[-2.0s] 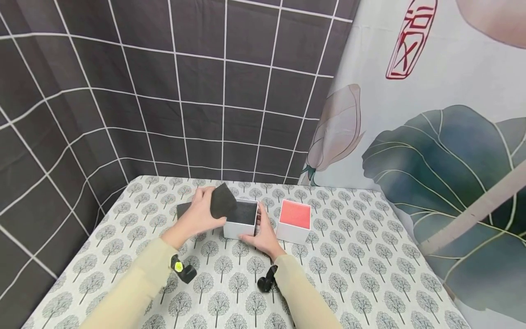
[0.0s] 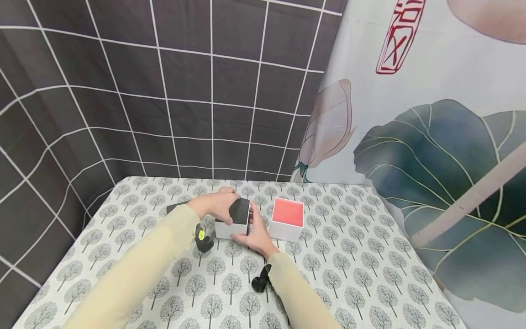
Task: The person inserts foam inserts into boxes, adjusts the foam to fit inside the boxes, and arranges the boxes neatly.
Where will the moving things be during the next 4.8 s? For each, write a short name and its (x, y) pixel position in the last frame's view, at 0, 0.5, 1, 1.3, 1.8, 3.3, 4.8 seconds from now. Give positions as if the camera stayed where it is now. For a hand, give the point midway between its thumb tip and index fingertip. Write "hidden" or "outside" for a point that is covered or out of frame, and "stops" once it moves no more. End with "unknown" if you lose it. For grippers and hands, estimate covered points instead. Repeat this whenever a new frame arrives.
left hand: (237, 215) (240, 212) (239, 210) (239, 211) (245, 210) (228, 206) (210, 207)

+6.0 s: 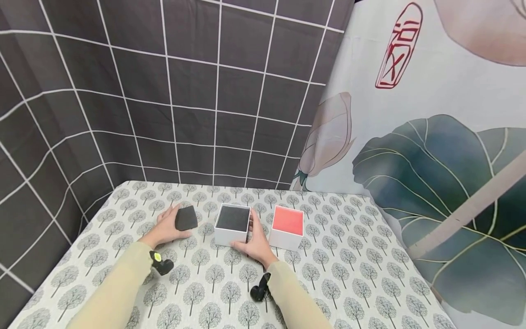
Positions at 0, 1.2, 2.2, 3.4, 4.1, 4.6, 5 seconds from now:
black square foam insert: (186, 218) (187, 219) (188, 218) (202, 209) (215, 210) (225, 214) (234, 215)
left hand: (187, 219) (183, 223) (185, 221) (199, 211) (213, 212) (224, 215) (232, 216)

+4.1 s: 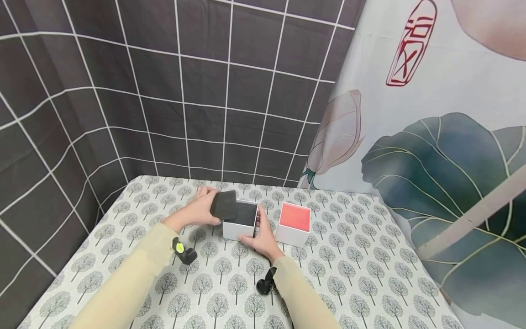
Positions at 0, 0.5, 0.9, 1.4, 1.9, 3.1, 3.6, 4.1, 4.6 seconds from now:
black square foam insert: (224, 205) (233, 209) (241, 211) stops
left hand: (222, 207) (232, 210) (240, 211) (243, 212) (245, 212) (246, 211) (238, 199) (234, 206) (236, 208)

